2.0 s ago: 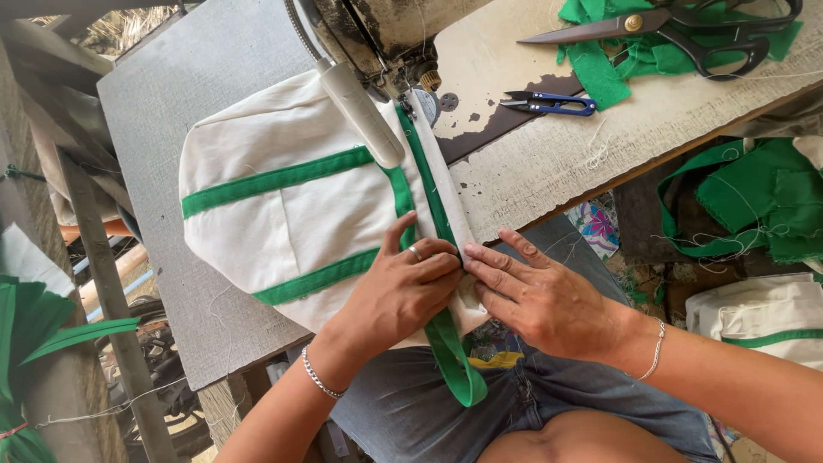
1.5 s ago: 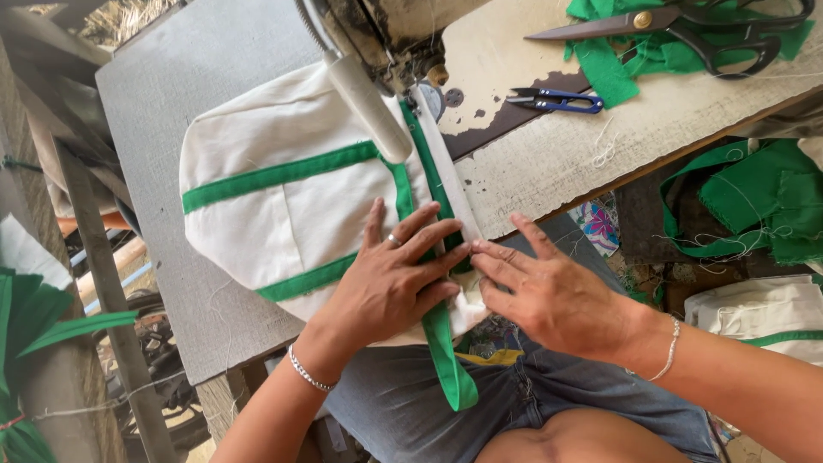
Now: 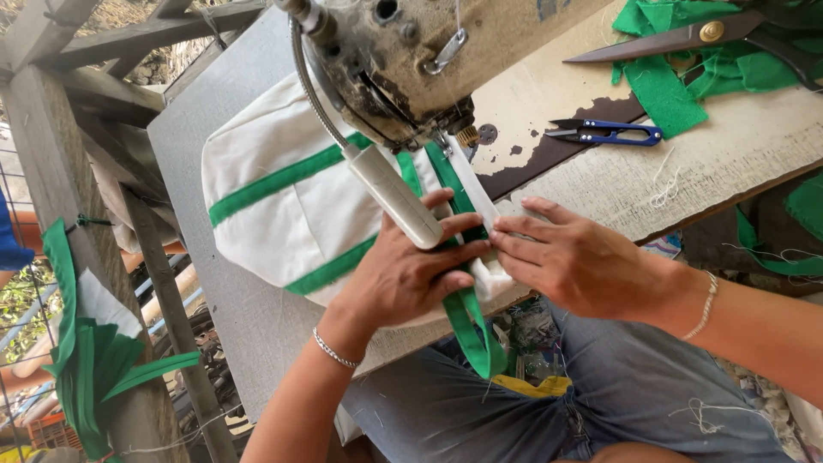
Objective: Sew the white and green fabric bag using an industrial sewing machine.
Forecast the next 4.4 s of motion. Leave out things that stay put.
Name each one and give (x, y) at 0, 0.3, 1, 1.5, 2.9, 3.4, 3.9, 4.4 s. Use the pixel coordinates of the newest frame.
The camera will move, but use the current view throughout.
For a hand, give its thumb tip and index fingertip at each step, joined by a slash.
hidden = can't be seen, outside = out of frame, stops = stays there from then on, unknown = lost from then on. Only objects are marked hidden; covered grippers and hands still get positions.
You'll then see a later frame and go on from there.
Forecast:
white fabric bag with green straps: (341, 203) (323, 162) (316, 146) (317, 173) (304, 187) (297, 200) (304, 250) (343, 331)
left hand: (470, 280)/(489, 246) (450, 238)/(460, 208) (355, 190)/(360, 189) (360, 300)/(360, 287) (394, 214)/(421, 202) (424, 233)/(427, 227) (360, 363)/(357, 349) (500, 329)/(497, 313)
right hand: (514, 265)/(498, 256) (481, 220)/(474, 216) (480, 206)/(479, 206) (478, 207)/(470, 204) (483, 198)/(476, 205) (480, 209)/(469, 217) (480, 208)/(462, 218) (529, 346)/(520, 354)

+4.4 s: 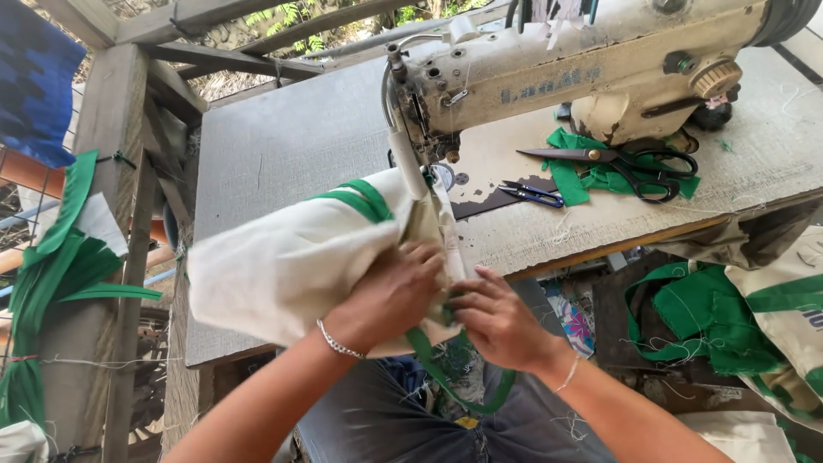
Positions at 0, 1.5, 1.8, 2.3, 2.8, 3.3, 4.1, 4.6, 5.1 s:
white fabric bag with green straps: (328, 264) (320, 254) (314, 251) (311, 251) (318, 245) (324, 248) (313, 246) (313, 244) (324, 246)
left hand: (442, 290)/(442, 280) (446, 237)/(448, 220) (439, 239)/(443, 216) (443, 244)/(447, 214) (448, 189)/(431, 180) (442, 208)/(440, 199) (439, 211)/(430, 190) (437, 218)/(432, 185) (443, 222)/(435, 196)
right hand: (459, 314)/(451, 318) (455, 254)/(448, 225) (452, 253)/(446, 232) (455, 274)/(435, 258) (446, 276)/(440, 270) (454, 277)/(447, 270) (452, 282)/(444, 278) (431, 242)/(433, 208) (438, 245)/(439, 215)

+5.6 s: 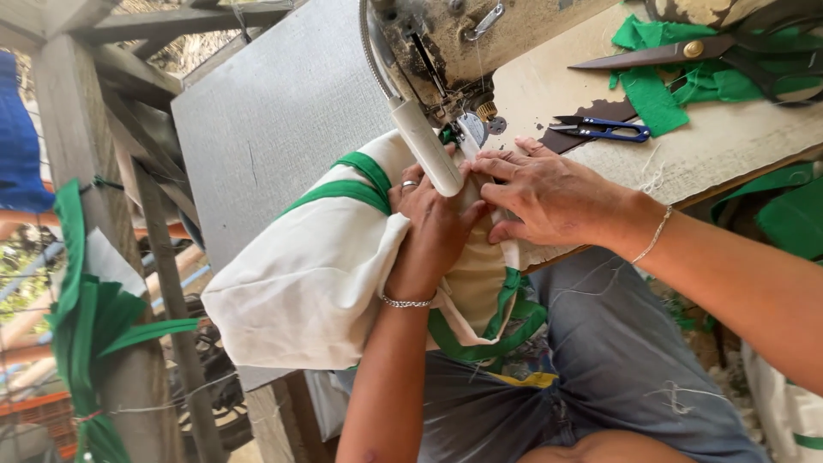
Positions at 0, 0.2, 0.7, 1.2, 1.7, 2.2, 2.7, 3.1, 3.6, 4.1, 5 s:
white fabric bag with green straps: (347, 264) (349, 260) (339, 259) (325, 269) (320, 267) (325, 255) (331, 247) (330, 242) (333, 240) (343, 238) (326, 241)
left hand: (485, 203)/(468, 158) (488, 204)/(471, 160) (480, 199)/(467, 154) (486, 283)/(475, 271) (462, 319)/(464, 320) (462, 238)/(463, 211) (470, 230)/(475, 201) (486, 228)/(469, 177) (484, 216)/(470, 172) (481, 213)/(473, 169) (472, 213)/(449, 165)
right hand: (483, 245)/(489, 204) (478, 247)/(484, 205) (469, 246)/(477, 207) (480, 235)/(463, 209) (473, 294)/(460, 283) (495, 282)/(470, 272) (496, 277)/(474, 267) (497, 280)/(472, 267) (506, 272)/(476, 257) (505, 266)/(474, 250) (718, 80)/(709, 17)

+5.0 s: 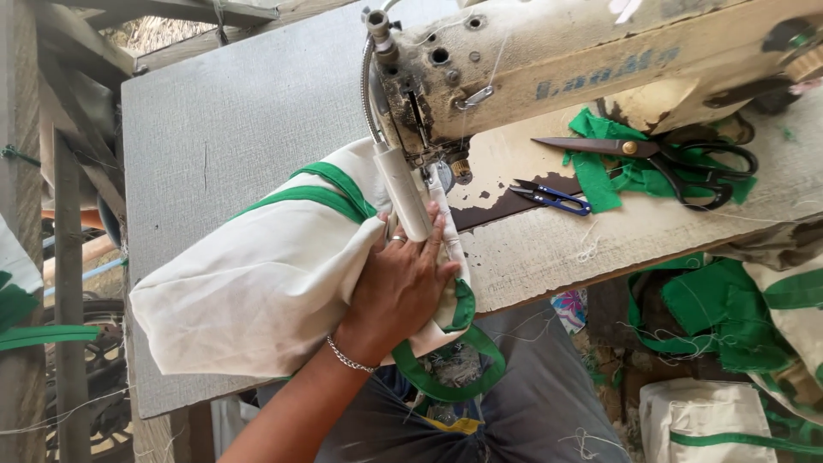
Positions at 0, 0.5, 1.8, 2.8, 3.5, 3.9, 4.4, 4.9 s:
white fabric bag with green straps: (306, 268) (298, 259) (303, 251) (295, 260) (283, 269) (312, 253) (283, 271) (276, 280)
blue thread snips: (550, 197) (550, 197) (550, 197) (550, 197) (503, 227) (491, 231) (476, 236) (461, 306)
left hand: (465, 263)/(448, 211) (459, 263)/(444, 216) (453, 271)/(450, 226) (437, 211)/(427, 214) (441, 254)/(427, 241) (411, 239)/(418, 236) (416, 229)/(413, 236) (421, 247)/(411, 241)
right hand: (730, 194)/(738, 142) (794, 125)/(819, 100) (466, 291)/(452, 276) (449, 299)/(443, 289) (514, 249)/(501, 237) unknown

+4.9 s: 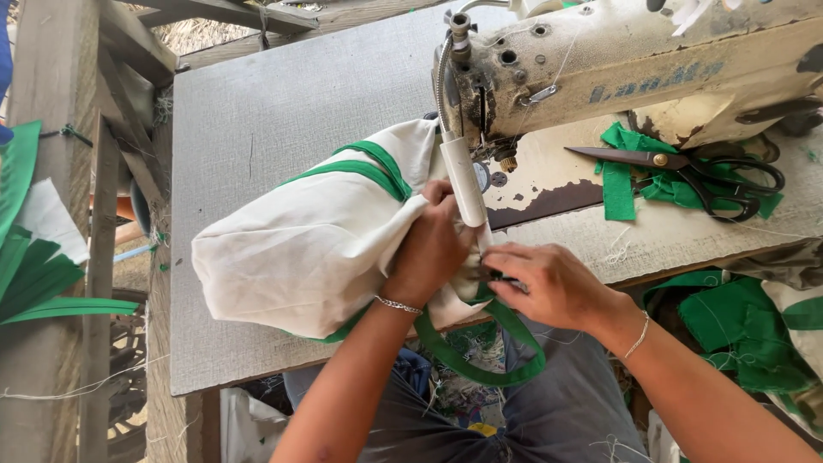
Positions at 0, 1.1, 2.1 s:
blue thread snips: (504, 279) (488, 209) (492, 211)
left hand: (474, 219)/(465, 214) (452, 204)/(448, 209) (456, 202)/(448, 216)
right hand: (490, 276)/(476, 256) (490, 216)/(482, 203) (497, 221)/(490, 205)

